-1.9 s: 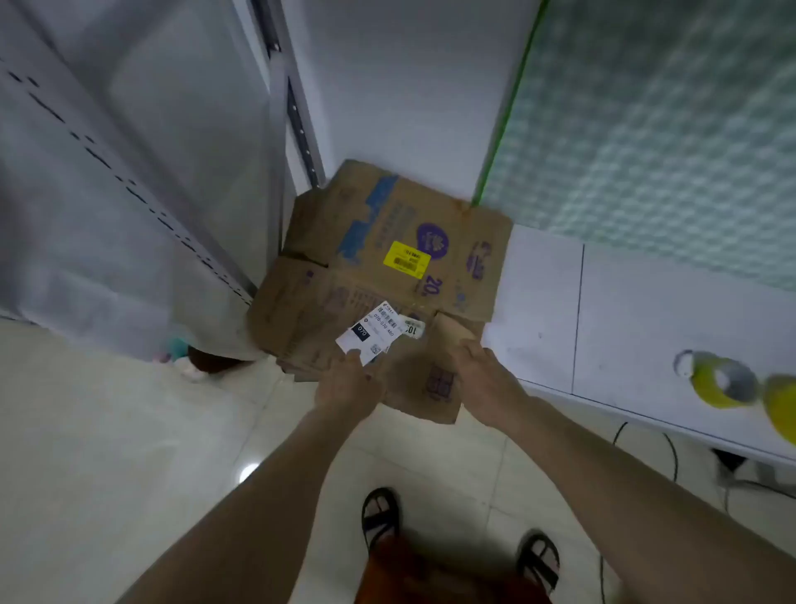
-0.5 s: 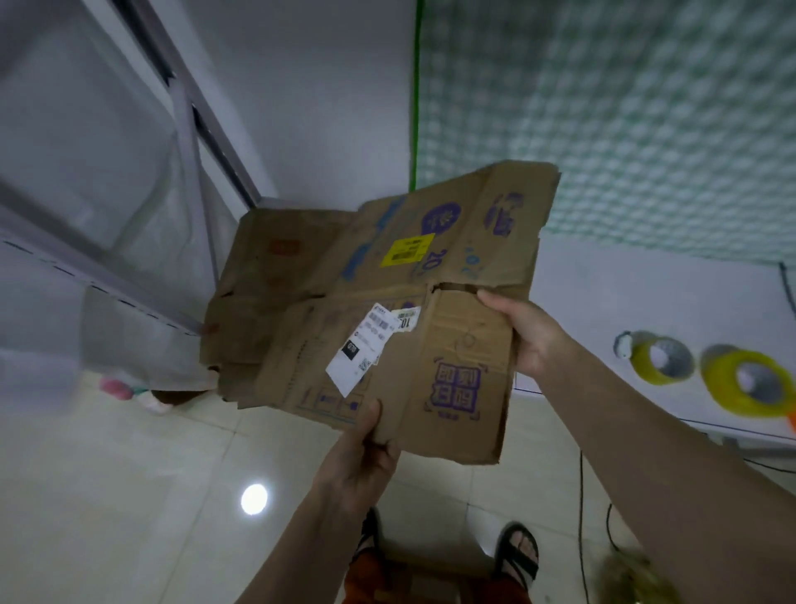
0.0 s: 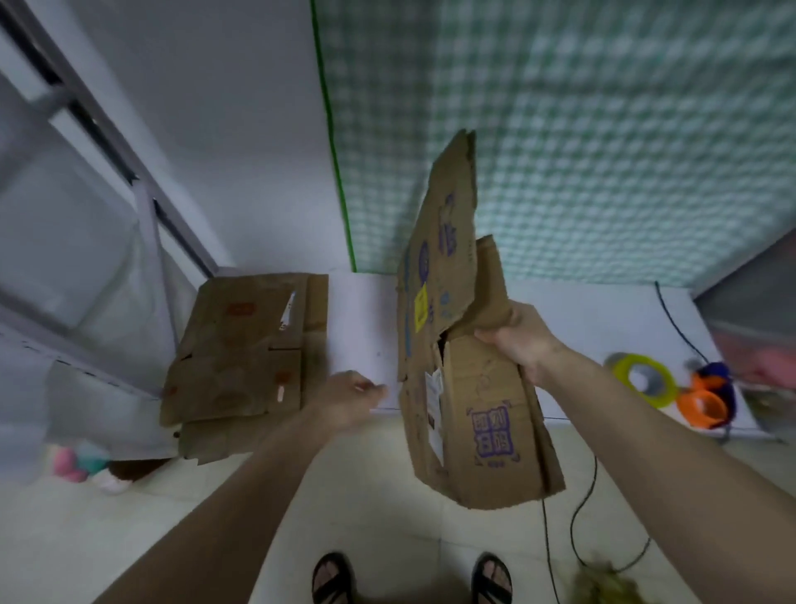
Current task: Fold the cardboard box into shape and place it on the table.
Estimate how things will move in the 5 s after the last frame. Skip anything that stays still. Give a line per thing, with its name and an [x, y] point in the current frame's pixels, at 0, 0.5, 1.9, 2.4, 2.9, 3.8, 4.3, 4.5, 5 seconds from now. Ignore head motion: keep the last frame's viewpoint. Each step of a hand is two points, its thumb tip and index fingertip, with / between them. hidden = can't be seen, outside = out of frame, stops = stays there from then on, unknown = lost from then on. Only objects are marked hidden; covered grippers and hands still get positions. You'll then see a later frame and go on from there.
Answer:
cardboard box with purple print and yellow label: [463, 349] [523, 372] [488, 321] [477, 308] [478, 308] [496, 310] [481, 312] [476, 305] [476, 317]
left hand: [391, 386]/[381, 400] [535, 296]/[471, 267] [400, 316]/[413, 298] [398, 324]/[407, 292] [413, 324]/[414, 301] [434, 315]/[447, 248] [421, 319]/[428, 253] [421, 309]/[425, 246] [417, 317]/[420, 261]
right hand: [472, 333]/[470, 317] [532, 357]/[515, 350] [558, 323]/[548, 312] [549, 304]/[540, 273] [550, 301]/[542, 257] [569, 335]/[550, 284] [550, 329]/[544, 277] [542, 316]/[535, 266] [539, 321]/[528, 280]

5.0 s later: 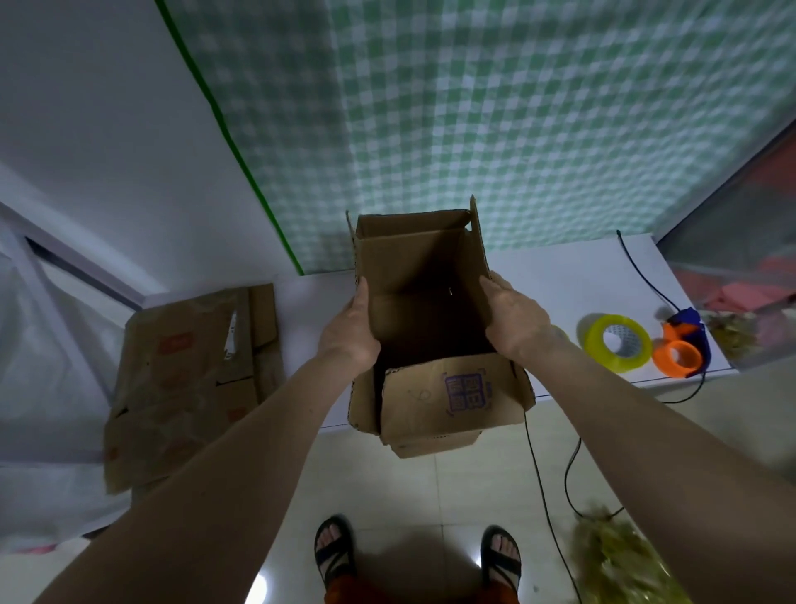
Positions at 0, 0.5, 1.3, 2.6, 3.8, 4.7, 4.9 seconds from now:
cardboard box with purple print and yellow label: [432, 328] [432, 326] [442, 332] [441, 329] [427, 343] [393, 333] [386, 318]
left hand: [364, 339]/[357, 272] [369, 331]/[355, 266] [395, 356]/[389, 275] [432, 376]/[397, 306] [443, 422]/[389, 340] [436, 412]/[397, 331] [437, 370]/[386, 307]
right hand: [503, 321]/[484, 273] [473, 381]/[450, 345] [472, 408]/[460, 340] [466, 359]/[437, 291] [464, 362]/[495, 305] [462, 326]/[485, 316] [465, 308]/[481, 284]

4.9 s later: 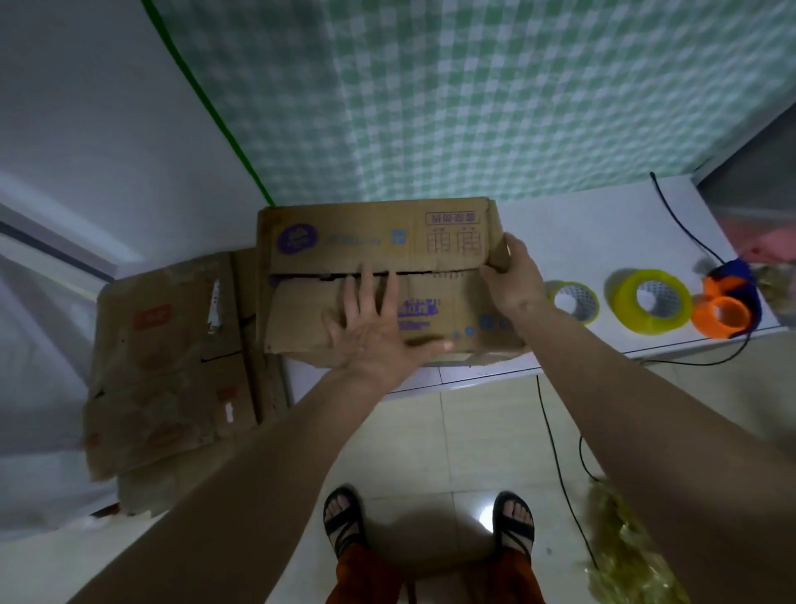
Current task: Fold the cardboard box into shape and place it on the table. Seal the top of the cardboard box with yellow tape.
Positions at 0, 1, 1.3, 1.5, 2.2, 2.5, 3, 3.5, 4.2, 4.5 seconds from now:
cardboard box with purple print and yellow label: [388, 279] [407, 286] [414, 289] [414, 287] [422, 292] [404, 330] stops
thinner yellow tape roll: [572, 303] [572, 303] [572, 303] [579, 304] [609, 297] [634, 296] outside outside hidden hidden
left hand: [452, 341]/[388, 267] [521, 339]/[484, 255] [546, 333]/[499, 251] [545, 335]/[495, 252] [566, 331]/[511, 246] [608, 232]/[597, 258] outside/[781, 278] outside unknown
right hand: [484, 265]/[502, 235] [550, 277]/[542, 272] [561, 324]/[561, 322] [543, 325]/[546, 326] [591, 309]/[614, 323] [611, 325]/[673, 340] outside/[793, 304] outside [721, 470]/[691, 259] [656, 284]/[627, 312]

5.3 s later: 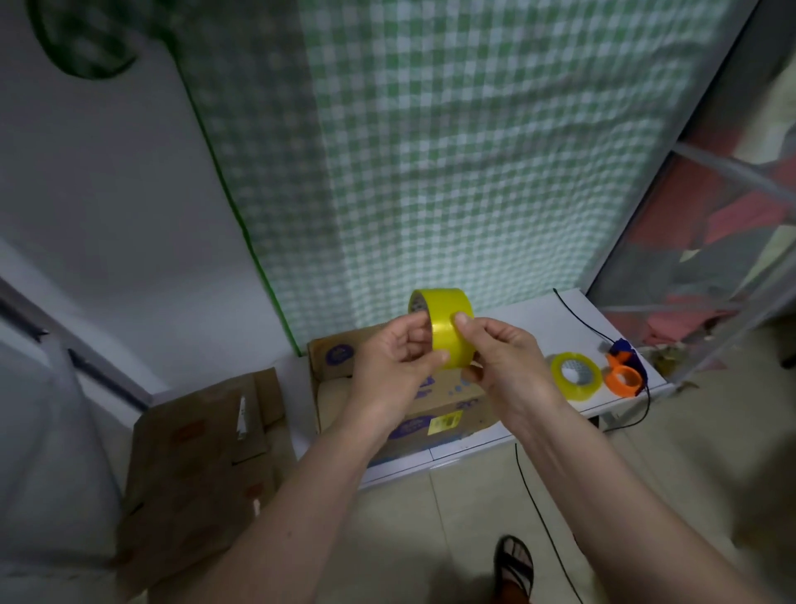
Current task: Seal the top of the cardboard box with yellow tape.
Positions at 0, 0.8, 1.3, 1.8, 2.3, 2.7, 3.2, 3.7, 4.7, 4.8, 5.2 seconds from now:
thinner yellow tape roll: [443, 326] [434, 337] [423, 336] [419, 343] [401, 332] [391, 322] [397, 324] [407, 331] stops
left hand: [449, 352]/[441, 316] [461, 376]/[417, 293] [442, 385]/[409, 293] [439, 396]/[418, 297] [428, 378]/[385, 293] [422, 369]/[374, 286] [430, 375]/[380, 291] [440, 383]/[391, 297] [447, 386]/[393, 306] [450, 383]/[392, 306] [457, 382]/[390, 308]
right hand: [451, 320]/[453, 340] [447, 320]/[434, 334] [435, 323]/[422, 335] [437, 306]/[413, 325] [418, 321]/[396, 320] [413, 319]/[391, 318] [422, 323]/[407, 324] [437, 328]/[416, 331] [448, 327]/[424, 340] [448, 327]/[426, 332] [445, 332]/[427, 340]

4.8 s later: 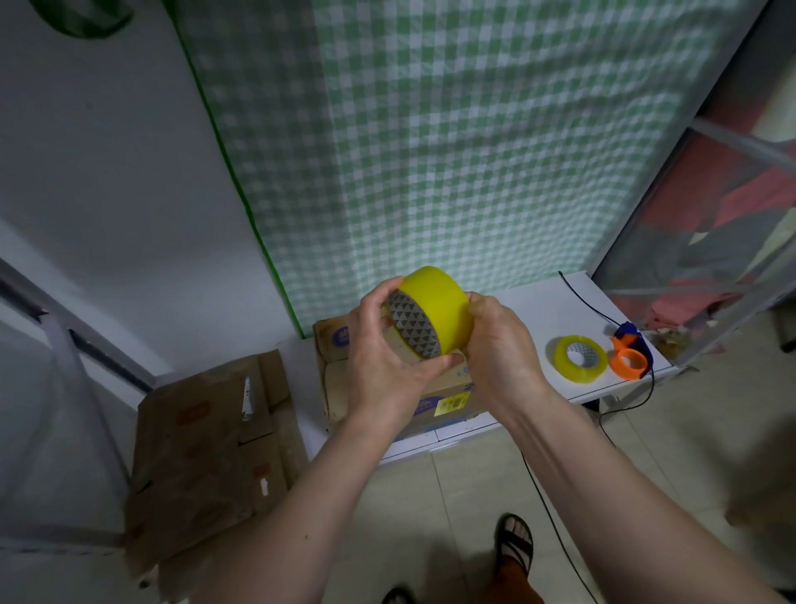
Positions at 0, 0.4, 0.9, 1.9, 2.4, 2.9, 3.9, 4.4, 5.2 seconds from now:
thinner yellow tape roll: [429, 313] [429, 313] [423, 308] [417, 318] [414, 320] [414, 318] [424, 325] [429, 329] [437, 332]
left hand: [470, 362]/[411, 281] [477, 360]/[409, 284] [455, 351]/[404, 282] [449, 361]/[402, 288] [447, 361]/[398, 288] [446, 361]/[401, 287] [463, 368]/[404, 293] [464, 374]/[406, 301] [471, 384]/[426, 302]
right hand: [467, 304]/[445, 310] [464, 309]/[445, 318] [450, 317]/[443, 290] [450, 330]/[450, 329] [449, 325]/[449, 323] [458, 324]/[452, 322] [462, 332]/[460, 321] [464, 338]/[462, 327] [480, 339]/[478, 337]

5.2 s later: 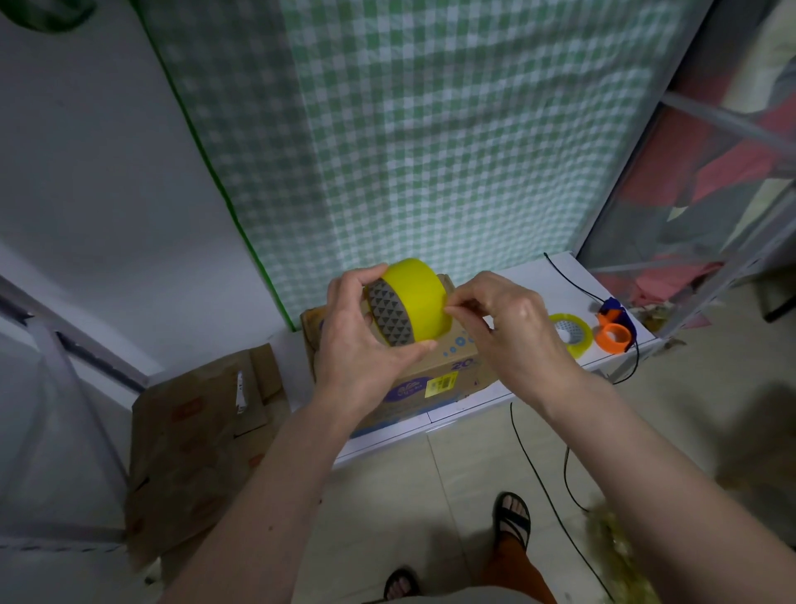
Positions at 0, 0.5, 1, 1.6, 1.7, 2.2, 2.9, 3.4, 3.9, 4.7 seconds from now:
thinner yellow tape roll: [409, 303] [412, 313] [414, 317] [419, 321] [426, 322] [423, 321] [417, 335] [404, 370] [404, 372] [412, 349]
left hand: [445, 351]/[396, 272] [449, 359]/[397, 286] [449, 355]/[391, 292] [458, 361]/[395, 293] [467, 369]/[402, 289] [460, 357]/[395, 291] [443, 372]/[394, 298] [426, 373]/[405, 354] [419, 354]/[405, 307] [375, 298]/[377, 296]
right hand: [452, 307]/[450, 306] [454, 320]/[455, 321] [451, 308]/[451, 309] [453, 317]/[456, 314] [466, 309]/[464, 310] [449, 307]/[454, 284] [442, 330]/[434, 328] [427, 326]/[425, 323] [407, 329]/[399, 327] [417, 268]/[414, 215]

